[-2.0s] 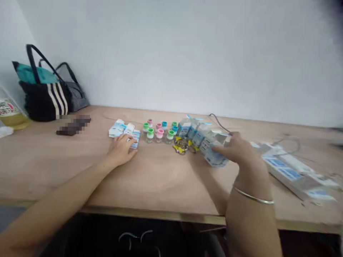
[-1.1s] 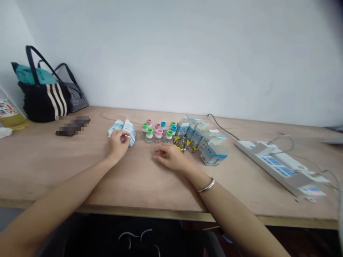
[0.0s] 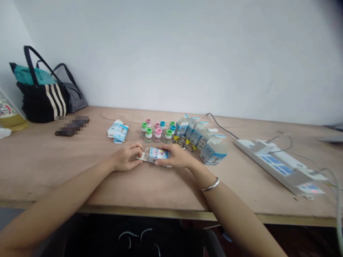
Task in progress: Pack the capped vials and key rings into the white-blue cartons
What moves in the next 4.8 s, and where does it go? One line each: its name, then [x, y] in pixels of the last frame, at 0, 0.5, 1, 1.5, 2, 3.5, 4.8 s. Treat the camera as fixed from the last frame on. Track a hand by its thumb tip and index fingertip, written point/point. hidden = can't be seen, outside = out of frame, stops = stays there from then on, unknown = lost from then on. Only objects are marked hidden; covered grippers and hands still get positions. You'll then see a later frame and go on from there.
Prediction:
white-blue carton: [155, 155] [154, 156] [154, 155] [154, 157] [152, 154] [136, 124] [136, 124]
white-blue carton: [120, 131] [120, 131] [120, 131] [120, 131] [120, 131] [121, 129] [153, 152]
left hand: [141, 159]/[141, 158] [142, 155]/[143, 150] [145, 149]/[145, 148] [148, 153]/[147, 148] [143, 161]/[147, 146] [126, 135]/[119, 124] [144, 158]/[144, 142]
right hand: [157, 163]/[151, 147] [153, 162]/[149, 148] [153, 162]/[148, 146] [152, 163]/[147, 149] [152, 163]/[153, 140] [153, 158]/[153, 145] [157, 161]/[152, 145]

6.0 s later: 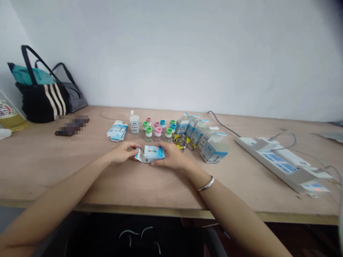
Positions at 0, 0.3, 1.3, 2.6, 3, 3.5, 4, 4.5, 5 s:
white-blue carton: [152, 153] [152, 154] [152, 152] [133, 131] stops
white-blue carton: [118, 131] [118, 131] [118, 131] [120, 129] [104, 96] [151, 153] [150, 158] [152, 151] [151, 153]
left hand: [141, 150]/[142, 148] [142, 150]/[142, 148] [147, 159]/[150, 143] [123, 135]/[117, 127] [101, 115]/[103, 111] [142, 148]/[144, 144] [139, 152]/[146, 146] [141, 153]/[142, 148] [140, 150]/[142, 144]
right hand: [153, 163]/[151, 147] [153, 165]/[151, 149] [151, 163]/[149, 142] [154, 160]/[150, 143] [155, 154]/[153, 137] [154, 167]/[151, 140] [154, 171]/[146, 145] [154, 158]/[153, 143] [151, 162]/[148, 143]

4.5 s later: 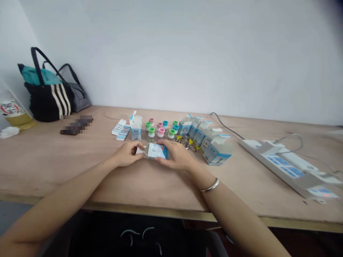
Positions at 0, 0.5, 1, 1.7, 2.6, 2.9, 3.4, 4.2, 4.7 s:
white-blue carton: [155, 151] [154, 154] [154, 154] [135, 138] stops
white-blue carton: [121, 130] [121, 130] [121, 130] [121, 130] [122, 126] [122, 102] [159, 150] [156, 155] [157, 153]
left hand: [143, 153]/[144, 149] [143, 150]/[145, 145] [145, 152]/[146, 145] [130, 151]/[131, 140] [118, 130]/[118, 130] [106, 123]/[105, 113] [142, 148]/[146, 146] [141, 154]/[144, 151] [145, 156]/[147, 149]
right hand: [157, 159]/[156, 144] [154, 163]/[151, 144] [153, 164]/[149, 144] [156, 154]/[159, 133] [155, 156]/[155, 139] [158, 149]/[168, 126] [161, 158]/[171, 123] [156, 163]/[152, 148] [155, 161]/[156, 150]

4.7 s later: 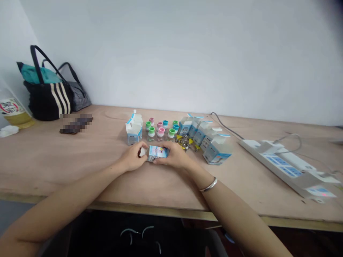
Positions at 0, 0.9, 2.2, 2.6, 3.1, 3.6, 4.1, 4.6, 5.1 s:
white-blue carton: [156, 153] [157, 155] [146, 138] [145, 139] [146, 140] [155, 148] [156, 154] stops
pink-capped vial: [161, 133] [161, 133] [161, 133] [161, 133] [161, 133] [164, 133] [161, 134] [158, 145] [156, 148]
left hand: [145, 155]/[147, 149] [155, 165]/[153, 150] [147, 167]/[147, 165] [149, 173]/[156, 162] [144, 138]/[149, 135] [151, 152]/[152, 149] [156, 154]/[149, 147] [153, 154]/[152, 148] [153, 153]/[155, 146]
right hand: [155, 161]/[155, 149] [155, 162]/[154, 152] [147, 144]/[151, 131] [160, 157]/[157, 152] [163, 142]/[161, 135] [167, 133]/[167, 134] [166, 137]/[170, 136] [157, 147]/[157, 140] [173, 131]/[171, 133]

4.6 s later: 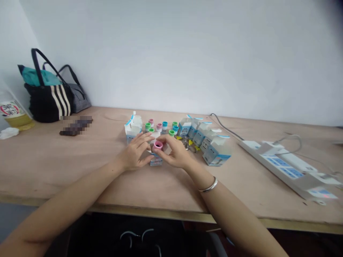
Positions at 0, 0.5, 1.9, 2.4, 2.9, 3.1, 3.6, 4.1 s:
key ring with yellow tag: hidden [176, 149] [175, 146] [161, 135] [159, 141] [161, 149] [160, 151] hidden
right hand: [156, 149]/[156, 142] [172, 133]/[170, 135] [177, 150]/[179, 151] [165, 140]/[166, 142] [162, 145]/[164, 147] [163, 145]/[165, 143] [159, 145]/[161, 139] [158, 148]/[159, 142]

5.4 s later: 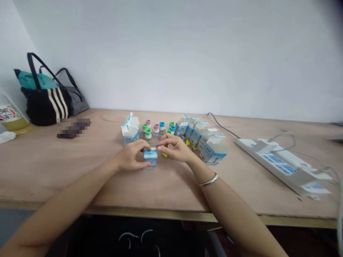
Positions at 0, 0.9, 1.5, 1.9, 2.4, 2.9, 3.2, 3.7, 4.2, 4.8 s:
white-blue carton: [130, 136] [130, 136] [132, 141] [152, 152] [153, 152] stops
white-blue carton: [150, 158] [117, 134] stops
green-capped vial: hidden hidden hidden [166, 133] [168, 133] [157, 143] [155, 146] [154, 149] stops
key ring with yellow tag: [166, 155] [166, 155] [167, 151] [168, 150] [169, 149] [170, 148] [172, 147] [174, 146] [166, 141] [159, 141]
left hand: [148, 162]/[150, 150] [123, 138]/[119, 123] [131, 143]/[129, 135] [149, 154]/[148, 138] [150, 152]/[147, 140] [149, 152]/[147, 140] [149, 153]/[149, 150] [150, 156]/[153, 149] stops
right hand: [157, 149]/[156, 148] [160, 144]/[161, 145] [170, 153]/[169, 151] [169, 139]/[168, 131] [166, 133]/[168, 127] [154, 146]/[155, 139] [152, 148]/[153, 142] [171, 144]/[172, 145] [169, 143]/[164, 137] [159, 143]/[158, 137]

